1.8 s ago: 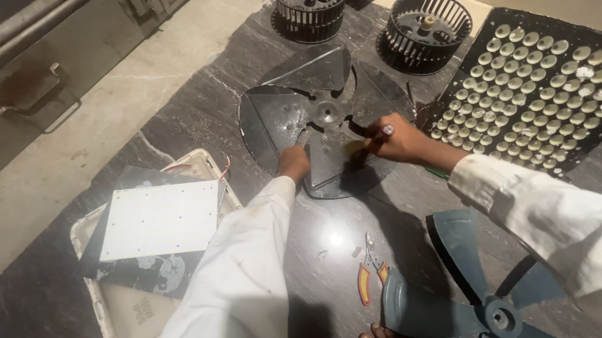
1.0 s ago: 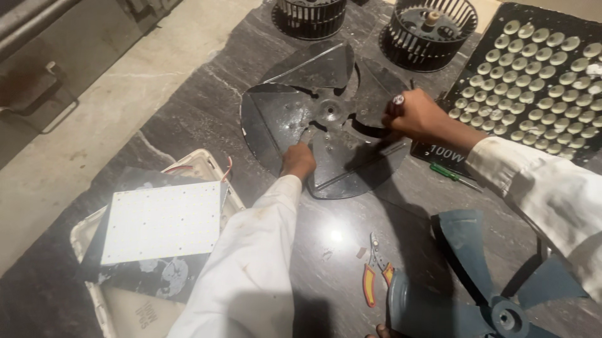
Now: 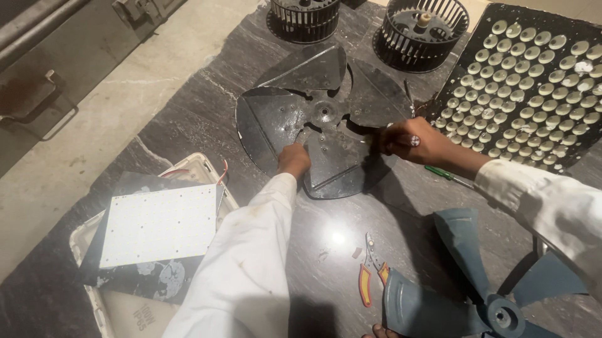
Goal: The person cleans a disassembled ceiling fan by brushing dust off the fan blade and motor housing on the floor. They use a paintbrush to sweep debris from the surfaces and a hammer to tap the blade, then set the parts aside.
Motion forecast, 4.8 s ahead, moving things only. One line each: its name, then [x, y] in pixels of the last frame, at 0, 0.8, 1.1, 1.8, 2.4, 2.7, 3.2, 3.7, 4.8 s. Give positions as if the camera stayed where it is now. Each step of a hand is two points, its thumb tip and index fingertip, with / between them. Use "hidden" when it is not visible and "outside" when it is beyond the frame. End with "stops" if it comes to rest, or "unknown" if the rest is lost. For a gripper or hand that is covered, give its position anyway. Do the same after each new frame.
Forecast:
red-handled paintbrush: [391, 140] [357, 148] [392, 151] [408, 153] [372, 187] [410, 167] [365, 184] [362, 180] [357, 144]
right hand: [387, 152]/[379, 151] [369, 154]/[357, 148] [386, 152]/[385, 154] [396, 154]/[394, 152] [394, 203]/[383, 205] [402, 196]/[385, 186] [400, 206]/[364, 183] [394, 192]/[361, 180] [369, 148]/[357, 140]

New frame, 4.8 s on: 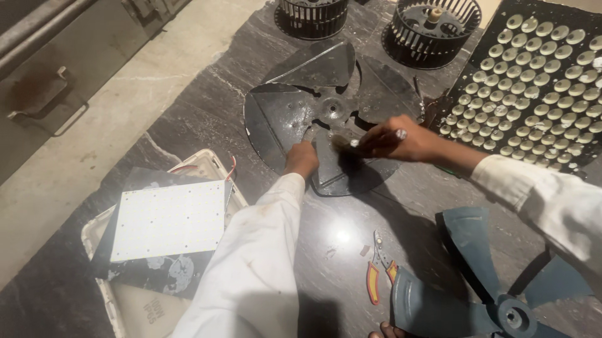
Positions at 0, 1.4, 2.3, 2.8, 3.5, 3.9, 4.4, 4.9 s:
red-handled paintbrush: [365, 141] [405, 120] [386, 146] [376, 140] [375, 134] [401, 129] [390, 140] [391, 101]
left hand: [309, 153]/[307, 149] [305, 150]/[305, 150] [307, 149]/[306, 150] [304, 148]/[303, 148] [305, 143]/[303, 148] [306, 151]/[305, 150] [303, 151]/[302, 149] [255, 141]/[250, 139]
right hand: [377, 146]/[365, 138] [403, 123]/[393, 126] [399, 142]/[385, 144] [389, 132]/[378, 133] [390, 131]/[384, 134] [398, 130]/[391, 134] [399, 139]/[389, 144] [394, 118]/[385, 115]

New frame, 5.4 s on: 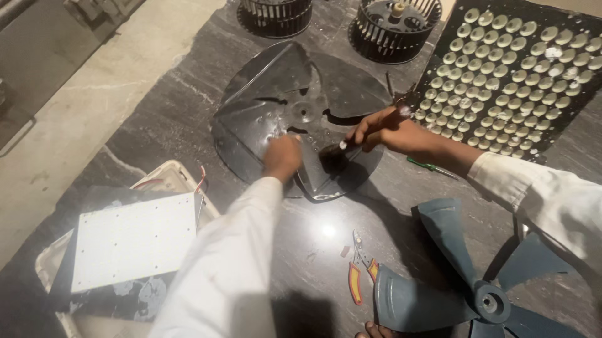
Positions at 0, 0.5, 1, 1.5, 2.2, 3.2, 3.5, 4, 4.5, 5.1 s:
red-handled paintbrush: [363, 134] [331, 126] [328, 176] [340, 177] [354, 150] [326, 116] [332, 112] [344, 87] [340, 81] [320, 146]
left hand: [297, 135]/[294, 145] [282, 149]/[275, 149] [283, 149]/[275, 149] [285, 149]/[275, 148] [284, 148]/[277, 147] [286, 152]/[282, 150] [284, 148]/[283, 148] [285, 149]/[280, 146] [288, 150]/[282, 153] [283, 152]/[277, 153]
right hand: [363, 139]/[356, 139] [338, 136]/[330, 137] [333, 172]/[333, 180] [349, 167]/[347, 176] [353, 152]/[350, 157] [322, 95]/[323, 115] [322, 94]/[324, 102] [337, 75]/[346, 83] [343, 77]/[341, 77] [319, 128]/[325, 135]

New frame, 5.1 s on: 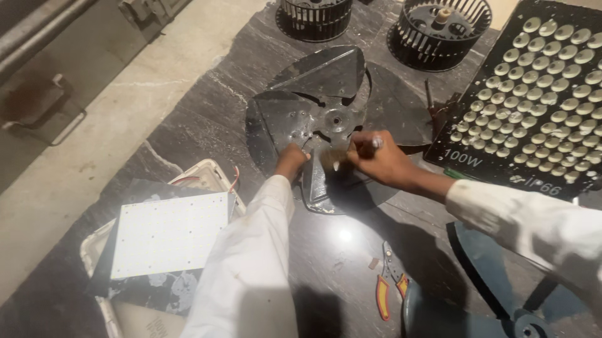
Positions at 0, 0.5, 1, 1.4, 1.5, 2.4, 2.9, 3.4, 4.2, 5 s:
red-handled paintbrush: [351, 152] [365, 112] [342, 108] [358, 109] [362, 95] [363, 111] [367, 99] [380, 89] [376, 105] [357, 102]
left hand: [310, 155]/[303, 156] [310, 154]/[302, 151] [312, 153]/[304, 151] [314, 155]/[304, 152] [314, 153]/[304, 150] [310, 152]/[307, 150] [314, 153]/[314, 155] [310, 147]/[307, 147] [308, 147]/[302, 145] [316, 141]/[308, 147]
right hand: [351, 134]/[356, 141] [358, 108]/[355, 114] [339, 89]/[340, 98] [345, 93]/[351, 106] [349, 82]/[354, 95] [353, 81]/[361, 96] [365, 79]/[371, 96] [372, 78]/[378, 92] [370, 96]/[382, 103] [341, 100]/[353, 104]

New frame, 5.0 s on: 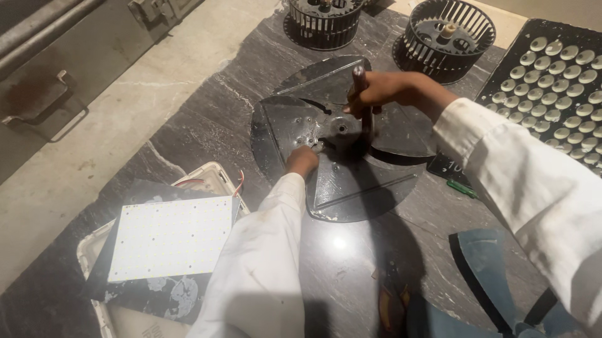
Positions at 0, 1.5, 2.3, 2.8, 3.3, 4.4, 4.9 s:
red-handled paintbrush: [363, 111] [386, 197] [387, 182] stops
steel-handled hammer: hidden [596, 246] [596, 246] [596, 246] [585, 232] outside outside
left hand: [317, 148]/[308, 154] [327, 181]/[308, 154] [335, 205]/[356, 193] [371, 219]/[382, 202] [501, 250]/[503, 239] [455, 197]/[447, 181] [402, 155]/[391, 139]
right hand: [346, 109]/[357, 113] [411, 216]/[409, 215] [382, 261]/[367, 249] [443, 257]/[431, 237] [507, 244]/[526, 224] [569, 214]/[583, 228] [401, 316]/[406, 309]

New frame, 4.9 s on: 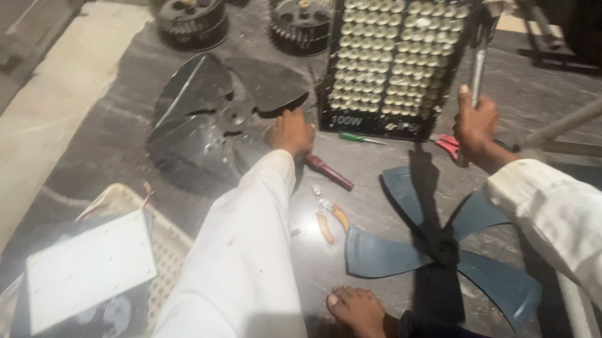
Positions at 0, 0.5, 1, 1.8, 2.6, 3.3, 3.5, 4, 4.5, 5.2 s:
black metal fan blade: [234, 116] [234, 116] [235, 117] [215, 98] [208, 119] stops
steel-handled hammer: [478, 73] [330, 167] [312, 179] [280, 167] [269, 163] [264, 174] [265, 179] [261, 168] [260, 166] [260, 160]
left hand: [313, 126]/[300, 114] [247, 140]/[236, 148] [258, 138]/[252, 153] [242, 129]/[228, 134] [234, 140]/[227, 155] [235, 139]/[225, 150] [241, 145]/[218, 149] [249, 151]/[219, 147] [248, 148]/[218, 140] [250, 145]/[216, 138]
right hand: [351, 263]/[356, 256] [345, 303]/[342, 293] [334, 199]/[333, 202] [305, 192]/[316, 187] [298, 188]/[310, 182] [301, 196]/[309, 185] [298, 200]/[308, 190] [298, 195]/[308, 187] [301, 193]/[311, 183] [306, 186]/[310, 178]

